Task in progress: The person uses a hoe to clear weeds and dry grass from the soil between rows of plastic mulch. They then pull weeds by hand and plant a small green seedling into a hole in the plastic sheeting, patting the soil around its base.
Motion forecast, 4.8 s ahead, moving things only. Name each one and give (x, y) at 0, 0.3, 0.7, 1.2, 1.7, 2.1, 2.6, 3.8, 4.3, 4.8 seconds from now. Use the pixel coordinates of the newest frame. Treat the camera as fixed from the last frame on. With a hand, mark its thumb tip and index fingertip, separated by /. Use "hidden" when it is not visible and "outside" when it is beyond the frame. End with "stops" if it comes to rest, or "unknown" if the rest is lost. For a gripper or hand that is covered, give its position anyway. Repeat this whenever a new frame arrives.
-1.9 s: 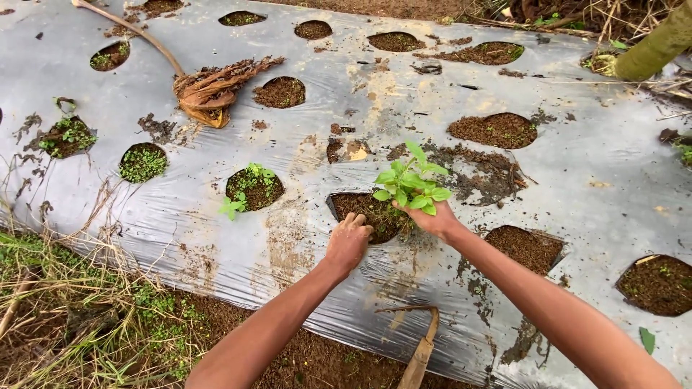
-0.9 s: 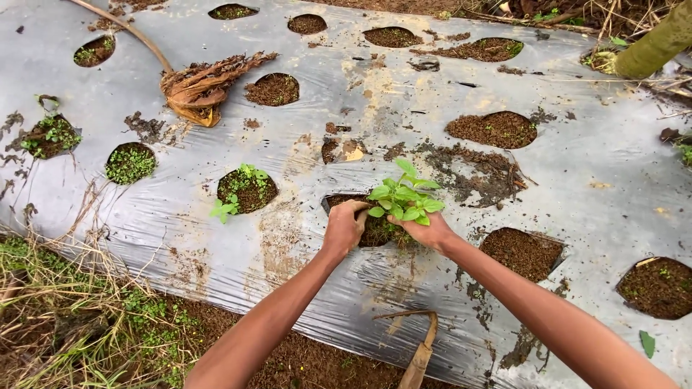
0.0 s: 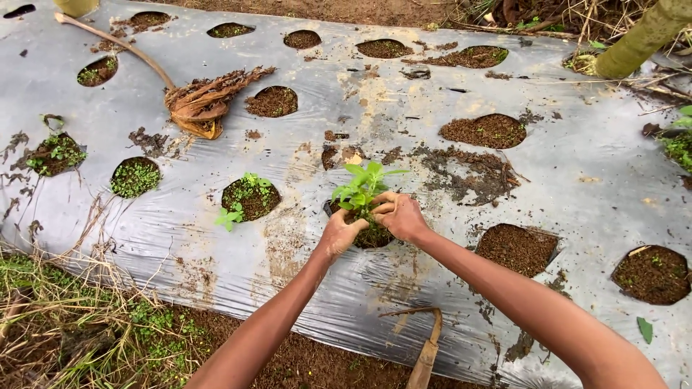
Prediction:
small green leafy plant: (362, 191) (359, 194) (353, 189) (350, 189) (343, 192) (345, 193) (366, 206) (257, 276) outside outside
left hand: (373, 224)/(359, 212) (361, 225)/(348, 213) (356, 218)/(333, 205) (348, 218)/(327, 207) (341, 221)/(325, 209) (339, 224)/(325, 209) (359, 240)/(348, 226) (260, 343)/(234, 295) outside outside
right hand: (376, 221)/(371, 202) (374, 212)/(369, 203) (382, 232)/(382, 223) (381, 234)/(382, 235) (354, 247)/(354, 242) (358, 230)/(357, 232) (395, 242)/(395, 238) (247, 315)/(251, 303) outside outside

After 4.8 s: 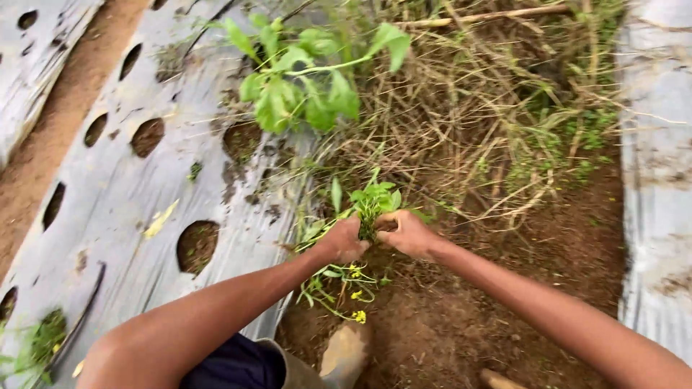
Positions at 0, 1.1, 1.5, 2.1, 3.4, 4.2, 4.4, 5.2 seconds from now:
small green leafy plant: (373, 206) (350, 195) stops
wooden-handled hand hoe: (503, 381) (503, 381) outside (655, 376) (497, 282) (494, 286) (512, 284) (469, 271)
left hand: (371, 244)/(358, 226) (450, 272)/(456, 256) (488, 264)/(494, 269) (546, 249)/(565, 239) (453, 190)/(452, 189) (537, 197)/(543, 173) (523, 208)/(524, 170) (507, 187)/(497, 203)
right hand: (380, 236)/(372, 231) outside outside outside (521, 224)/(516, 230) (526, 230)/(526, 235) (557, 224)/(557, 228) (506, 218)/(505, 219)

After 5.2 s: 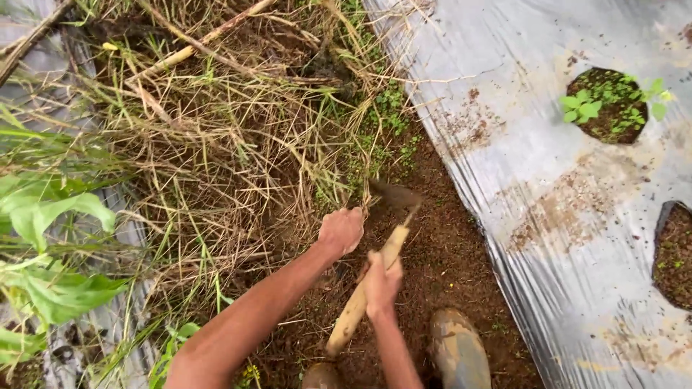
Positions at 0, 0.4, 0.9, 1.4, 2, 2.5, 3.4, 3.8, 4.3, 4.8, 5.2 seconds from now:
wooden-handled hand hoe: (379, 265) (351, 287) (397, 274) (403, 279) (384, 291) (382, 288) (367, 307) (393, 299) (355, 341) (361, 325) (371, 313)
left hand: (354, 211)/(355, 232) (348, 220)/(351, 232) (328, 234)/(322, 230) (329, 244)/(300, 244) (325, 259)/(294, 245) (320, 266)/(294, 239) (226, 336)/(192, 308) (358, 284)/(356, 254) (357, 266)/(352, 272) (319, 252)/(318, 247) (333, 252)/(355, 232)
right hand: (369, 254)/(369, 255) (345, 274)/(346, 269) (393, 256)/(392, 265) (397, 262)/(393, 272) (375, 279)/(380, 286) (377, 280)/(384, 288) (357, 293)/(368, 290) (385, 284)/(388, 288) (352, 321)/(355, 322) (361, 304)/(365, 304) (367, 293)/(370, 296)

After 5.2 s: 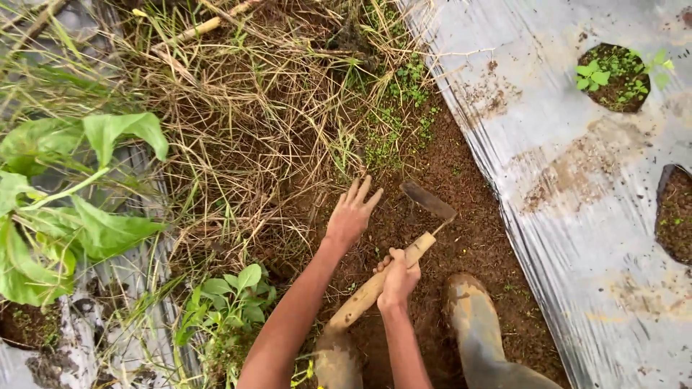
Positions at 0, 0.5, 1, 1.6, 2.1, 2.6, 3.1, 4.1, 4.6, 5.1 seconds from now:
wooden-handled hand hoe: (395, 268) (407, 259) (413, 249) (432, 234) (438, 209) (385, 211) (348, 218) (390, 214) (363, 225) (403, 217)
left hand: (358, 210)/(380, 192) (363, 211)/(356, 208) (412, 170)/(376, 177) (399, 166)/(393, 169) (385, 154)/(381, 158) (370, 156)/(367, 151) (362, 155)/(367, 148) (404, 162)/(400, 167) (398, 164)/(397, 175) (385, 158)/(380, 160)
right hand: (391, 249)/(393, 253) (404, 240)/(406, 242) (412, 231)/(414, 234) (433, 213)/(434, 219) (432, 187)/(433, 190) (384, 194)/(382, 197) (352, 200)/(349, 200) (392, 197)/(388, 200) (368, 204)/(364, 205) (413, 198)/(406, 203)

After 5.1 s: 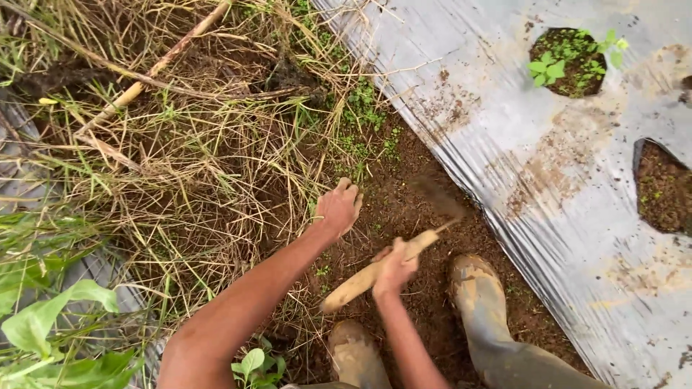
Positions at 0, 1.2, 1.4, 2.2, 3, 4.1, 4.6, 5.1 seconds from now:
wooden-handled hand hoe: (394, 260) (357, 270) (376, 248) (348, 281) (367, 259) (388, 245) stops
left hand: (360, 199)/(355, 198) (330, 210)/(342, 196) (322, 221)/(350, 201) (342, 210)/(344, 193) (347, 226)/(338, 214) (346, 204)/(339, 204) (345, 202)/(341, 204) (342, 197)/(336, 202)
right hand: (399, 238)/(393, 244) (354, 254)/(354, 257) (370, 227)/(368, 228) (346, 267)/(343, 271) (364, 241)/(362, 244) (377, 230)/(377, 233) (378, 237)/(380, 239) (380, 236)/(379, 238)

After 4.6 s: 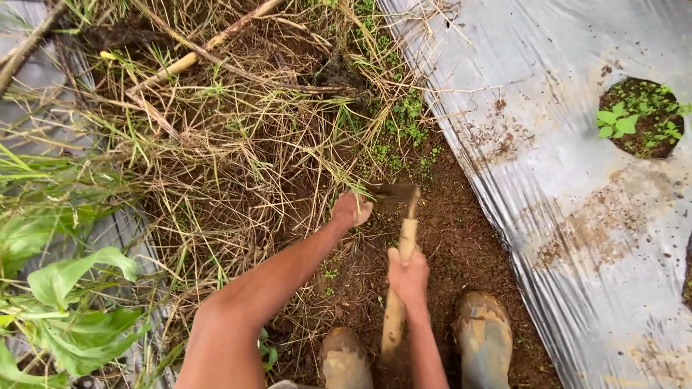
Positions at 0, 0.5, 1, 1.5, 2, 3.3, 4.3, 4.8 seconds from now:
wooden-handled hand hoe: (402, 268) (402, 269) (395, 268) (342, 304) (312, 318) (317, 313) (325, 308) (371, 271)
left hand: (367, 208)/(362, 209) (365, 204)/(357, 206) (374, 218)/(372, 214) (314, 239)/(316, 238) (326, 242)/(335, 212) (272, 269)/(275, 247) (304, 233)/(299, 225) (279, 241)/(297, 220)
right hand: (393, 253)/(394, 256) (395, 253)/(394, 254) (389, 249)/(387, 250) (338, 285)/(341, 283) (313, 297)/(307, 297) (316, 288)/(315, 292) (312, 288)/(314, 292) (367, 249)/(367, 253)

